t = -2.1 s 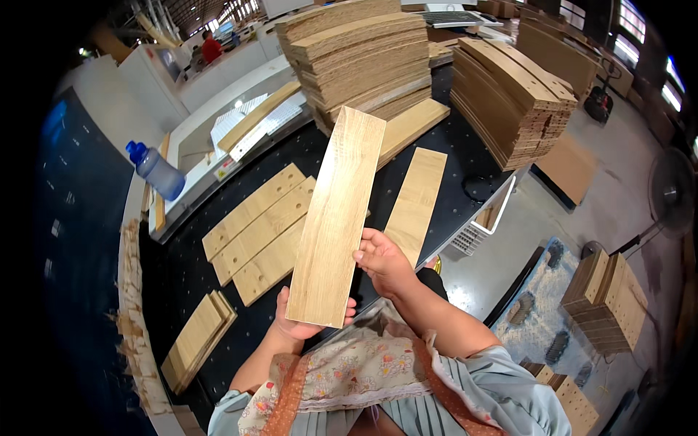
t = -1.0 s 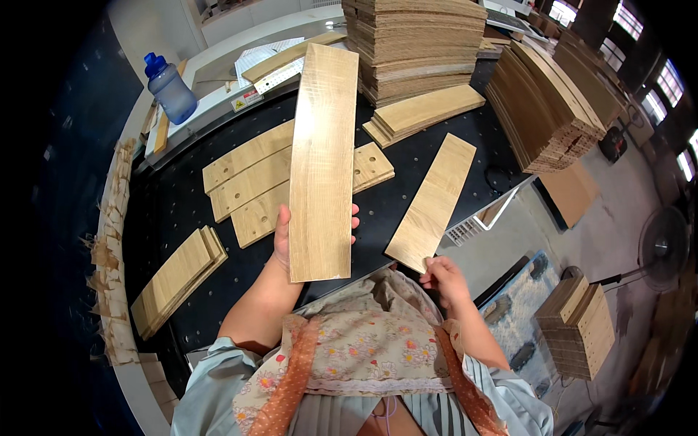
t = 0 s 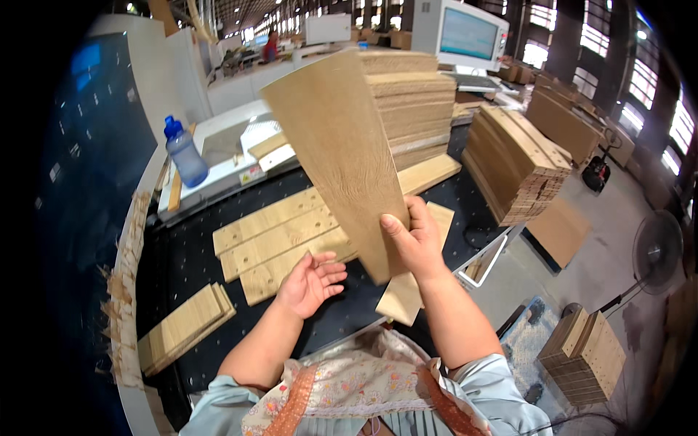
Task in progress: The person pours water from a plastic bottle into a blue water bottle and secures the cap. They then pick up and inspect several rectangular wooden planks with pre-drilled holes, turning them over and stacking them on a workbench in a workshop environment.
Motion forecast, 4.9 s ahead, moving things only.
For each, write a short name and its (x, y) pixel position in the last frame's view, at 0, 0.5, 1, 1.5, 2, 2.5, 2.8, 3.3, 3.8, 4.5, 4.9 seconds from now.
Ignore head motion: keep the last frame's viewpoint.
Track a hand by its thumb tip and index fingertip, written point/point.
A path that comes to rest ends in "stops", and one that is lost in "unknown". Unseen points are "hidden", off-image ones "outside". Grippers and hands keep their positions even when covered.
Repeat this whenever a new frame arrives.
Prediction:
light oak wooden plank: (344, 163) (359, 211) (339, 238) (333, 232) (347, 232) (371, 240) (370, 248) (386, 256) (392, 265) (375, 252) (369, 244)
light oak wooden plank with a small white mark: (412, 275) (412, 275) (412, 275) (412, 275) (412, 275) (412, 275) (412, 275) (435, 270) (436, 267) (416, 266) (417, 257)
left hand: (305, 253)/(334, 256) (317, 270)/(364, 262) (298, 263)/(354, 262) (292, 260)/(348, 259) (305, 268)/(361, 269) (329, 288)/(369, 287) (350, 280)/(362, 285) (378, 277)/(378, 278) (385, 289)/(396, 294) (351, 298)/(389, 303) (342, 309)/(386, 309)
right hand: (383, 219)/(390, 206) (370, 235)/(360, 229) (447, 290)/(445, 292) (416, 311)/(417, 317) (427, 308)/(426, 311) (402, 309)/(395, 298) (431, 303)/(431, 302) (414, 310)/(410, 300) (395, 311)/(401, 313) (404, 283)/(402, 271) (403, 286)/(403, 269)

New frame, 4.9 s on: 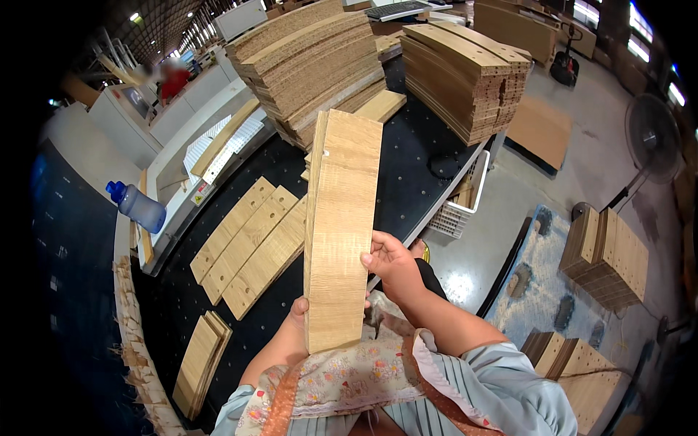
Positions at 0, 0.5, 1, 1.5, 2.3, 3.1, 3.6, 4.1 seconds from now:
light oak wooden plank: (311, 223) (308, 221) hidden hidden (304, 228) (289, 216) (307, 220) (396, 214)
light oak wooden plank with a small white mark: (342, 229) (339, 229) (341, 233) (337, 227) (333, 222) (324, 211) (338, 221) (418, 227)
left hand: (304, 303)/(359, 282) (303, 306)/(359, 286) (302, 290)/(360, 275) (293, 262)/(355, 252) (306, 282)/(354, 263) (308, 312)/(349, 269) (314, 298)/(361, 271) (378, 268)/(416, 271)
right hand: (363, 255)/(359, 234) (361, 261)/(360, 233) (364, 252)/(362, 225) (362, 226)/(359, 207) (356, 236)/(351, 211) (344, 250)/(334, 220) (358, 246)/(353, 221) (429, 242)/(426, 226)

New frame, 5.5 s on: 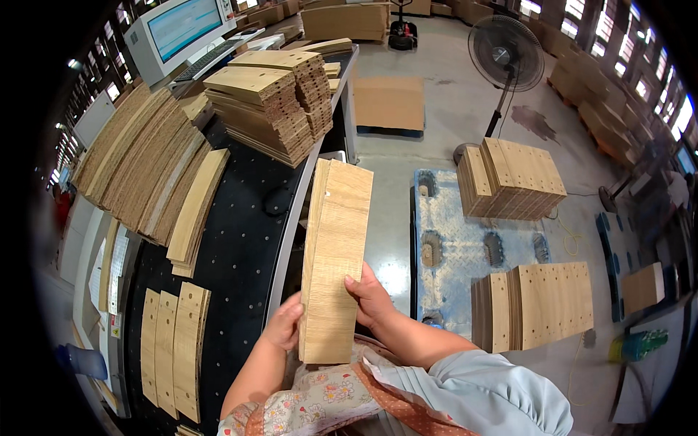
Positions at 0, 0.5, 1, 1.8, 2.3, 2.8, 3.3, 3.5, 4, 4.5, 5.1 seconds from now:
light oak wooden plank: (311, 253) (341, 231) (349, 231) (276, 260) (315, 262) (349, 257) (340, 254) (334, 256) (325, 263) (327, 275) (325, 277)
light oak wooden plank with a small white mark: (337, 262) (370, 240) (370, 245) (395, 240) (375, 256) (372, 272) (368, 268) (364, 269) (355, 275) (354, 283) (352, 284)
left hand: (299, 305)/(315, 292) (284, 312)/(276, 289) (286, 308)/(279, 289) (257, 290)/(272, 281) (290, 290)/(299, 284) (336, 278)/(343, 276) (335, 311)/(338, 285) (331, 312)/(334, 286) (321, 308)/(325, 286) (323, 312)/(330, 291) (321, 314)/(329, 294)
right hand: (345, 278)/(343, 257) (373, 267)/(378, 243) (381, 251)/(378, 235) (408, 245)/(400, 229) (381, 263)/(377, 248) (376, 272)/(373, 260) (370, 274)/(367, 259) (364, 273)/(363, 259) (359, 274)/(353, 262) (359, 278)/(353, 271) (357, 280)/(352, 275)

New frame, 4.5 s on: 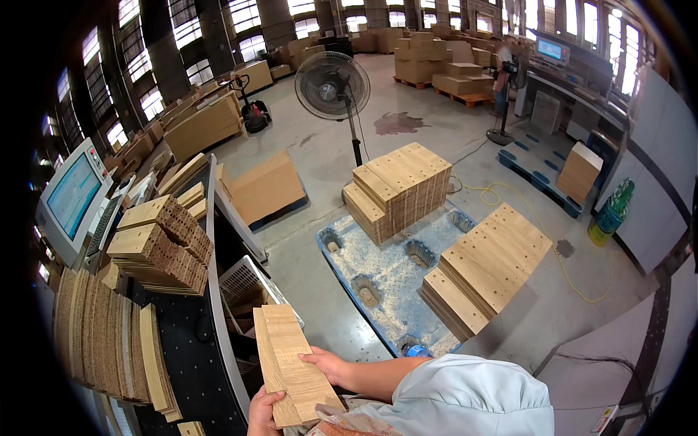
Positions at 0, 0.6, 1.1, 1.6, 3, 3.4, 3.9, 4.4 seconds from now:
light oak wooden plank with a small white mark: (298, 360) (297, 361) (297, 362) (296, 360) (299, 363) (303, 360) (303, 358) (311, 334)
right hand: (298, 354)/(292, 351) (298, 357)/(294, 354) (298, 356)/(294, 355) (296, 355)/(292, 353) (299, 358)/(294, 355) (303, 358)/(297, 352) (305, 354)/(298, 347) (317, 329)/(309, 321)

